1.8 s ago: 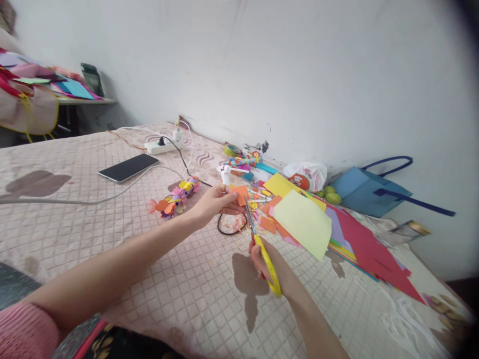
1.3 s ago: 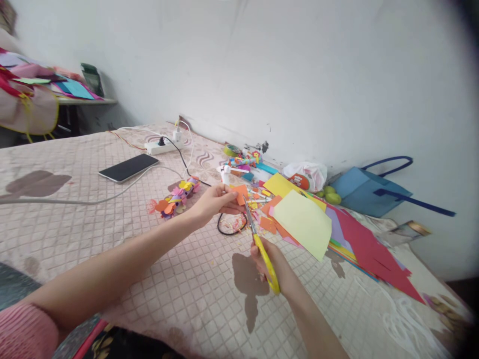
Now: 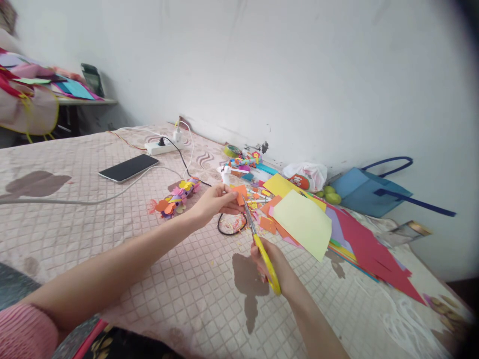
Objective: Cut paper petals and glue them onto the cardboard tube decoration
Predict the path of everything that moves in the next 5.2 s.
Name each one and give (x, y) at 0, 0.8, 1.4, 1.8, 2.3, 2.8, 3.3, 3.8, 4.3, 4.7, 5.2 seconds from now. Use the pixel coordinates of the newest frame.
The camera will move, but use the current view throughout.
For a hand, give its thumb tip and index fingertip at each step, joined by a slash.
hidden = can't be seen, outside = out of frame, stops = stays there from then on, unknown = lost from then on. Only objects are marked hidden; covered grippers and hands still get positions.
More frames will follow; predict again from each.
scissors with yellow and red handles: (257, 242) (257, 243) (258, 243) (258, 244) (257, 244) (257, 242) (258, 242) (267, 240) (271, 236) (275, 226) (284, 231)
right hand: (246, 246)/(251, 252) (252, 245)/(249, 254) (247, 245)/(250, 252) (254, 247)/(250, 256) (250, 246)/(249, 254) (246, 245)/(251, 254) (257, 245)/(247, 256) (271, 248)/(260, 254) (268, 238)/(257, 240) (276, 226)/(259, 233) (279, 238)/(271, 242)

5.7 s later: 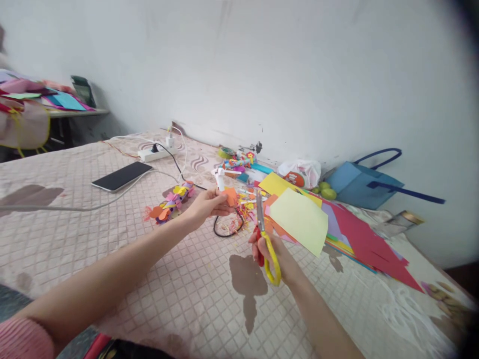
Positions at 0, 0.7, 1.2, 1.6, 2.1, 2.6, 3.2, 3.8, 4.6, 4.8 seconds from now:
scissors with yellow and red handles: (264, 236) (253, 241) stops
small orange paper piece: (231, 197) (227, 188) (233, 195) (234, 198) stops
right hand: (257, 236)/(252, 243) (248, 244)/(244, 253) (246, 242)/(245, 254) (245, 242)/(245, 253) (245, 240)/(245, 253) (247, 242)/(245, 254) (246, 242)/(250, 257) (243, 244)/(249, 257) (247, 243)/(246, 256) (246, 243)/(250, 258)

